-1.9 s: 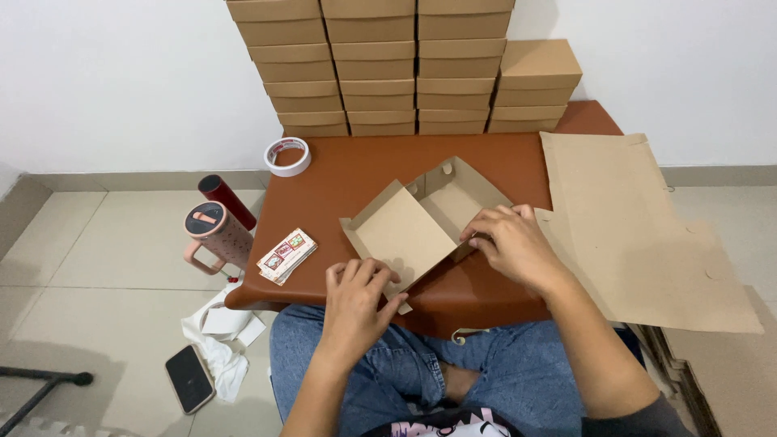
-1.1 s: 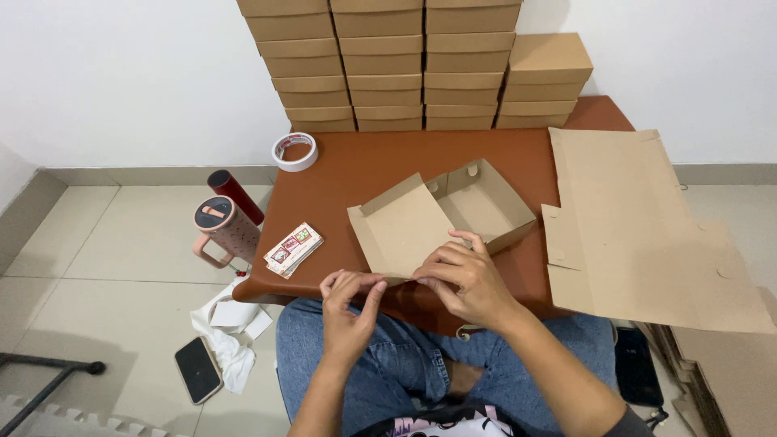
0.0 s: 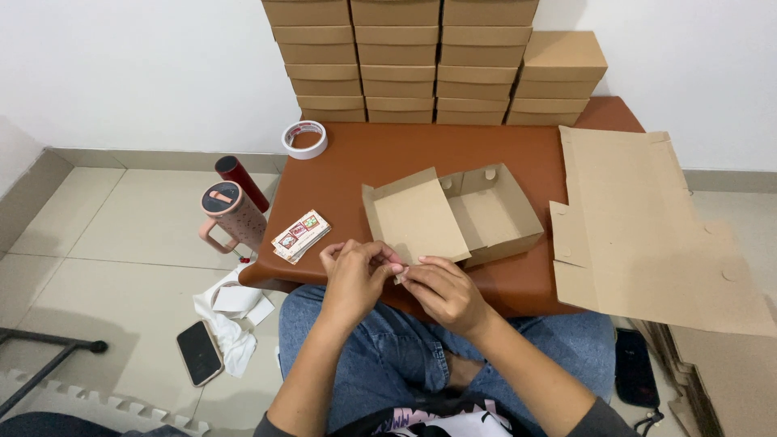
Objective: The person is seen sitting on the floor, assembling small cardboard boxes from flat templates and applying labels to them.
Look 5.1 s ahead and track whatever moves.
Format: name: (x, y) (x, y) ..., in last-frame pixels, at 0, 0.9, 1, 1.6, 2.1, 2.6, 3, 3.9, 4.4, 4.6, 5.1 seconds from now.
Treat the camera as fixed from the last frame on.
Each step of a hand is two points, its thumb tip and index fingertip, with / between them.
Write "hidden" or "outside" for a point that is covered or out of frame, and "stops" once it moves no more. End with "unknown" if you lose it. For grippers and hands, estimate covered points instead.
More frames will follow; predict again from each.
small brown cardboard box with hinged lid: (452, 220) (451, 217) (452, 216) (451, 215) (448, 210) (451, 202) (451, 203) (460, 223) (458, 214) (463, 215) (456, 215)
left hand: (400, 269)/(395, 268) (400, 265)/(398, 264) (400, 264)/(399, 262) (405, 263)/(405, 256) (410, 283)/(402, 260) (409, 273)/(406, 264) (420, 271)/(414, 273) (403, 288)/(407, 285) (517, 281)/(511, 264) (500, 277)/(503, 273) (490, 277)/(489, 279)
right hand: (405, 280)/(408, 284) (408, 278)/(412, 283) (407, 276)/(412, 282) (405, 276)/(410, 282) (414, 265)/(418, 272) (418, 259)/(411, 250) (423, 262)/(416, 260) (528, 268)/(516, 278) (520, 285)/(517, 268) (522, 282)/(521, 279) (521, 278)/(527, 276)

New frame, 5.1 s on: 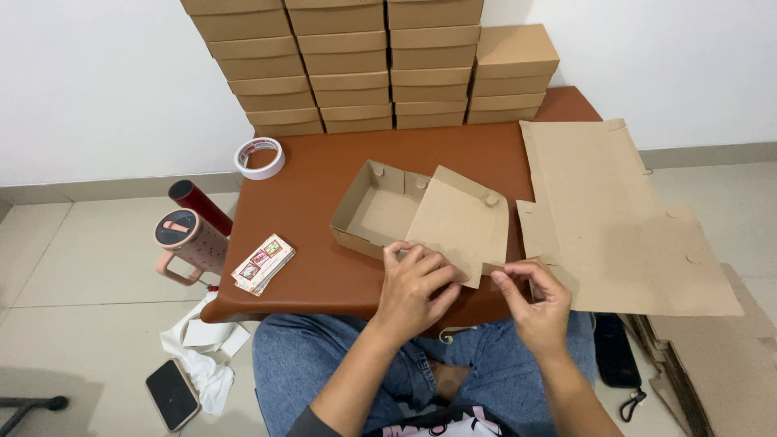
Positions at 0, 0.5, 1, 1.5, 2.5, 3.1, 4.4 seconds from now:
small brown cardboard box with hinged lid: (420, 220) (410, 227) (404, 226) (405, 226) (408, 220) (397, 201) (387, 190)
white label card with red and green print: (262, 261) (262, 261) (262, 261) (262, 261) (262, 261) (262, 261) (243, 252)
left hand: (460, 280)/(458, 282) (469, 273)/(465, 290) (471, 282)/(465, 295) (467, 275)/(468, 269) (416, 287)/(410, 261) (424, 260)/(432, 245) (233, 285)/(215, 252)
right hand: (491, 276)/(497, 274) (484, 278)/(477, 270) (482, 276)/(476, 277) (484, 273)/(483, 279) (510, 244)/(489, 242) (462, 245)/(445, 220) (263, 264)/(245, 238)

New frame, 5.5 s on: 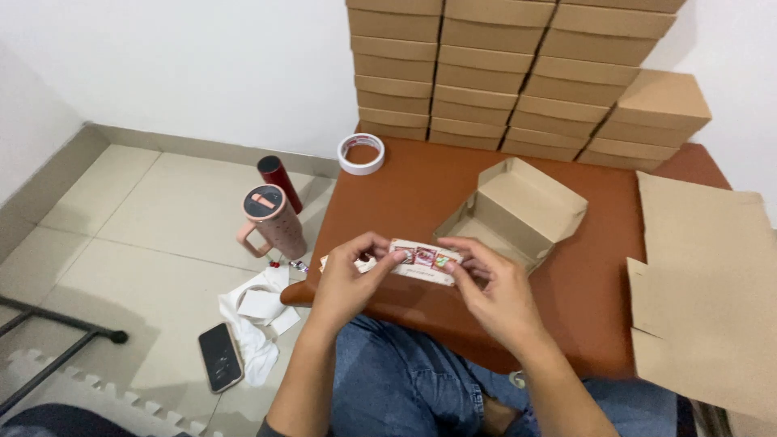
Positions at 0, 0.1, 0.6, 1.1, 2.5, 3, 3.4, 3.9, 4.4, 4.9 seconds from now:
small brown cardboard box with hinged lid: (512, 218) (512, 218) (512, 218) (512, 218) (529, 264) (523, 288) (526, 294) (526, 294) stops
white label card with red and green print: (424, 261) (465, 253) (519, 274) (498, 273) (508, 281) hidden hidden hidden hidden hidden
left hand: (404, 259)/(395, 255) (439, 251)/(433, 248) (486, 272)/(482, 271) (479, 277)/(470, 270) (449, 249)/(468, 220) (443, 294)/(475, 266) (461, 331)/(476, 303) (473, 333)/(470, 299) (460, 326)/(452, 302) (467, 325)/(458, 311)
right hand: (450, 267)/(440, 238) (490, 261)/(483, 236) (548, 281)/(544, 274) (521, 268)/(519, 266) (580, 267)/(582, 258) (586, 318)/(565, 275) (571, 350)/(565, 318) (552, 348)/(564, 324) (558, 341)/(552, 315) (553, 340)/(543, 314)

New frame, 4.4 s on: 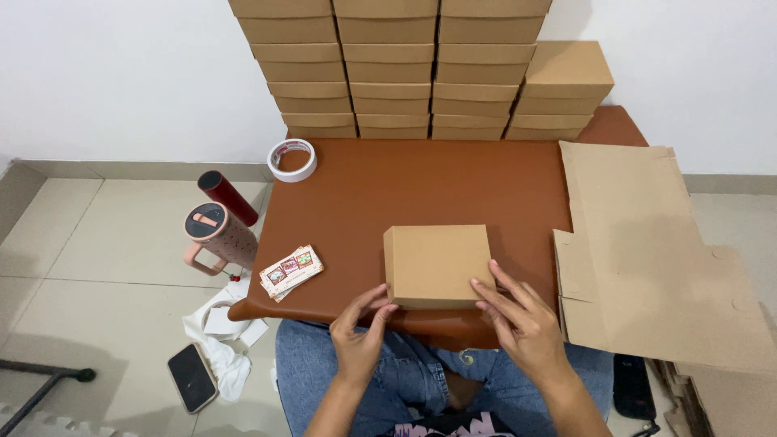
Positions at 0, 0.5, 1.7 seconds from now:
small brown cardboard box with hinged lid: (439, 265) (441, 265) (614, 83)
left hand: (394, 307)/(383, 286) (399, 306)/(388, 294) (550, 127)/(553, 84)
right hand: (486, 306)/(475, 283) (483, 306)/(470, 284) (661, 124)/(681, 80)

